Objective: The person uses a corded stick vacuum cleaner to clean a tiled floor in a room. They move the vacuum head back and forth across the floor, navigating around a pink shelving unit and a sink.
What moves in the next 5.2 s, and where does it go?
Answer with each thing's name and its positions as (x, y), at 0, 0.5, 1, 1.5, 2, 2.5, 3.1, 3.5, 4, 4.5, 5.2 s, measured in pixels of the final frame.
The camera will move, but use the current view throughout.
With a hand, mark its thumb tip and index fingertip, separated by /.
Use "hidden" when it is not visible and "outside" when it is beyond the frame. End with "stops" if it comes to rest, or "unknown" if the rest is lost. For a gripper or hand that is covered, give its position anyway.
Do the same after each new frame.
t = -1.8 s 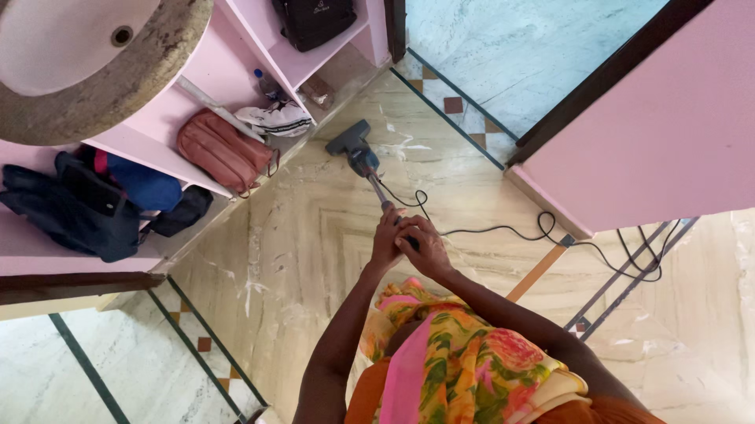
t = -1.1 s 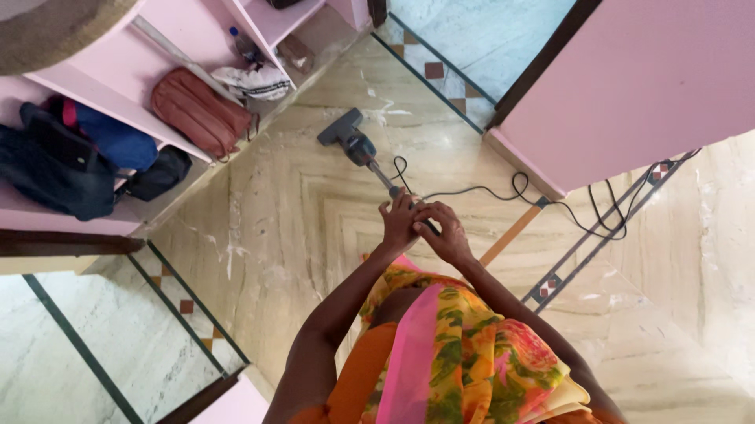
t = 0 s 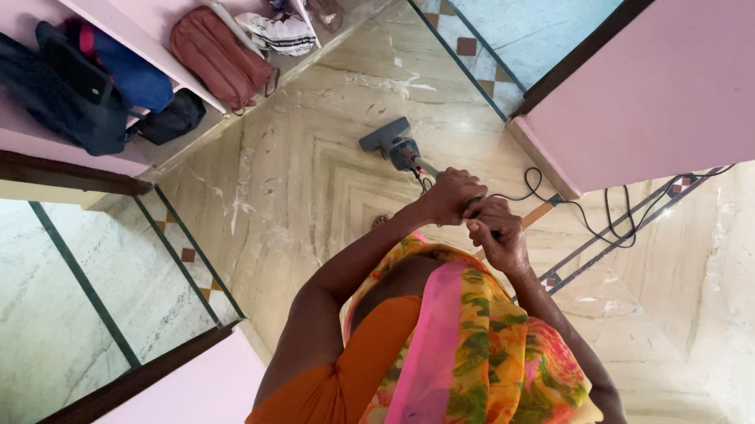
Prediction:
grey corded stick vacuum cleaner: (407, 157) (366, 92) (360, 85) (397, 140) (407, 156) (386, 108) (363, 72) (376, 87) (417, 148) (435, 196) (394, 133)
left hand: (471, 213)/(477, 201) (426, 157)/(427, 140) (409, 150)/(408, 142) (460, 214)/(462, 196) (471, 222)/(469, 210) (445, 176)/(443, 167) (405, 144)/(404, 135) (419, 164)/(421, 152) (472, 213)/(474, 203) (509, 263)/(515, 251) (450, 191)/(449, 184)
right hand: (469, 220)/(478, 240) (412, 152)/(415, 170) (392, 150)/(395, 169) (456, 211)/(449, 214) (456, 224)/(462, 221) (430, 177)/(434, 179) (383, 140)/(391, 147) (405, 156)/(408, 165) (469, 217)/(467, 221) (489, 298)/(497, 286) (418, 220)/(424, 216)

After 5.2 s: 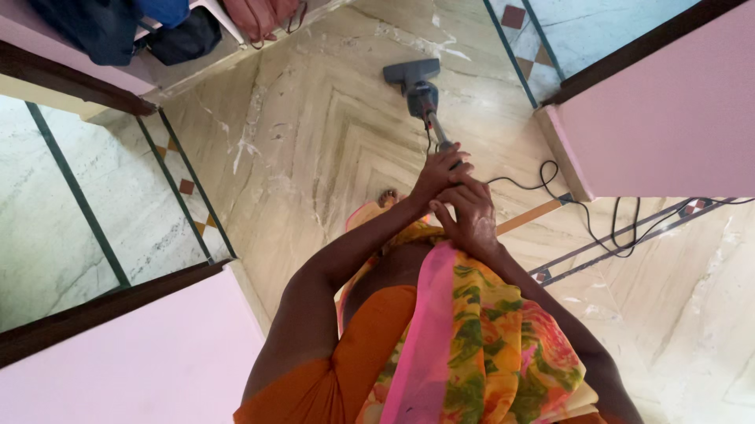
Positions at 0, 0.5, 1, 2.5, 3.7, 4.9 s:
grey corded stick vacuum cleaner: (425, 105) (404, 52) (408, 38) (399, 17) outside outside
left hand: (468, 177)/(469, 169) (444, 136)/(446, 125) (426, 104)/(425, 98) (359, 90)/(359, 68) (298, 33)/(295, 14) (247, 45)/(258, 31)
right hand: (433, 202)/(439, 199) (396, 168)/(413, 164) (369, 123)/(388, 132) (379, 65)/(359, 37) (312, 48)/(312, 14) (282, 57)/(289, 29)

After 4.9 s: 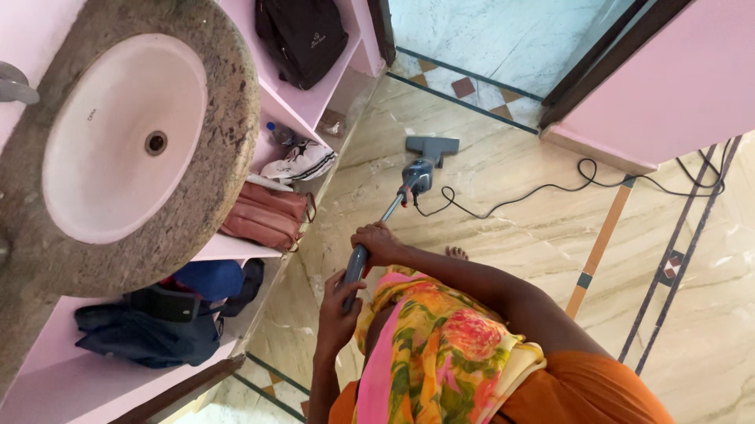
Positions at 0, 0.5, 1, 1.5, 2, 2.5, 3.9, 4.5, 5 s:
grey corded stick vacuum cleaner: (414, 183) (415, 191) (437, 138) (447, 117) (430, 190) (432, 203) (444, 187) (455, 152) (470, 132)
left hand: (359, 300)/(362, 285) (367, 287)/(365, 278) (395, 228)/(400, 218) (411, 215)/(416, 205) (364, 279)/(362, 268) (361, 269)/(359, 261) (397, 268)/(397, 261) (415, 227)/(423, 217) (428, 221)/(445, 208)
right hand: (366, 273)/(358, 250) (367, 263)/(361, 248) (392, 209)/(385, 195) (404, 194)/(399, 183) (372, 265)/(368, 243) (371, 265)/(368, 241) (392, 250)/(387, 227) (401, 200)/(404, 186) (415, 187)/(422, 177)

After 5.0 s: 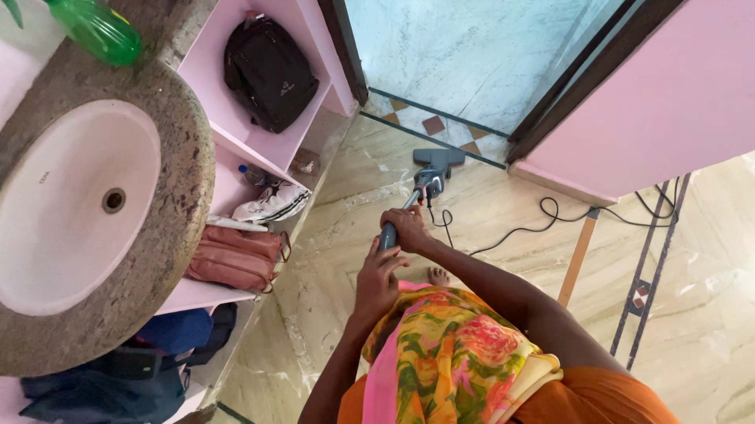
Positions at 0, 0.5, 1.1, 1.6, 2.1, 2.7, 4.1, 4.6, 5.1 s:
grey corded stick vacuum cleaner: (427, 185) (437, 189) (460, 150) (443, 201) (415, 266) (435, 231) (473, 208) (490, 192) (480, 178)
left hand: (388, 275)/(403, 262) (385, 253)/(394, 241) (424, 248)/(440, 238) (379, 310)/(397, 298) (320, 379)/(340, 362) (376, 330)/(390, 316) (495, 294)/(513, 257) (517, 282)/(529, 267) (504, 271)/(512, 259)
right hand: (379, 237)/(385, 227) (380, 238)/(381, 217) (421, 208)/(420, 200) (386, 274)/(385, 255) (341, 329)/(341, 312) (375, 280)/(375, 264) (466, 301)/(495, 271) (577, 288)/(568, 274) (499, 272)/(505, 268)

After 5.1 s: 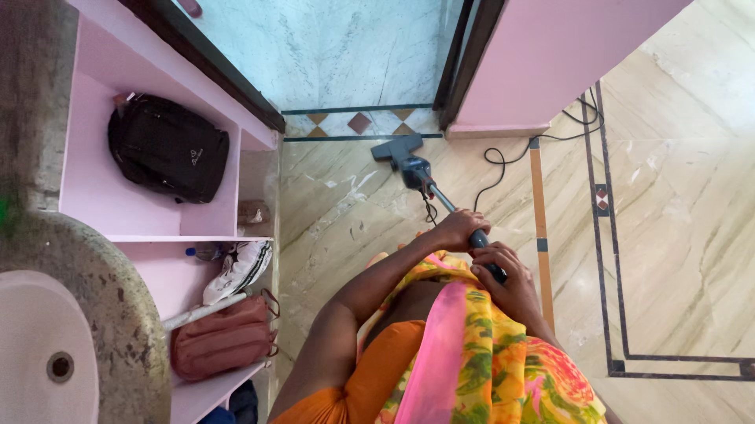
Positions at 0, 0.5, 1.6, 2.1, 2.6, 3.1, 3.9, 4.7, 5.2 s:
grey corded stick vacuum cleaner: (420, 177) (403, 190) (375, 184) (370, 150) (363, 100) (360, 75) (325, 95) (327, 74) (313, 70)
left hand: (479, 250)/(481, 236) (462, 286)/(469, 262) (439, 255)/(440, 244) (431, 231)/(432, 221) (419, 180)/(423, 167) (407, 149)/(409, 142) (359, 187)/(368, 179) (370, 171)/(371, 171) (368, 160)/(375, 157)
right hand: (474, 267)/(478, 261) (451, 297)/(457, 290) (398, 279)/(406, 276) (391, 244)/(401, 247) (382, 181)/(388, 179) (367, 148)/(373, 143) (306, 174)/(314, 170) (325, 159)/(329, 155) (314, 145)/(315, 142)

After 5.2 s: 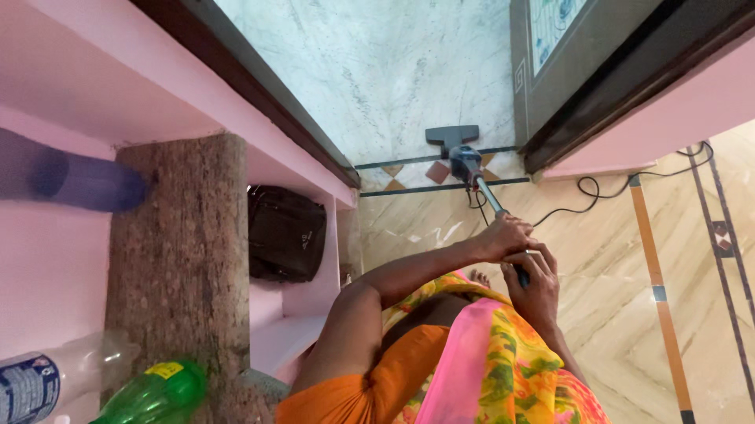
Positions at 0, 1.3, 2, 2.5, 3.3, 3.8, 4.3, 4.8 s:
grey corded stick vacuum cleaner: (468, 167) (522, 160) (517, 140) (519, 123) (530, 158) (540, 209) (491, 151) (480, 112)
left hand: (528, 253)/(532, 249) (506, 242)/(514, 231) (505, 213)/(513, 199) (508, 211)/(515, 204) (533, 240)/(539, 228) (578, 282)/(580, 268) (523, 219)/(527, 206) (517, 186)/(521, 172)
right hand: (505, 263)/(508, 261) (495, 278)/(501, 263) (498, 242)/(501, 226) (505, 236)/(509, 226) (540, 273)/(555, 269) (581, 326)/(587, 317) (513, 242)/(517, 239) (500, 197)/(504, 197)

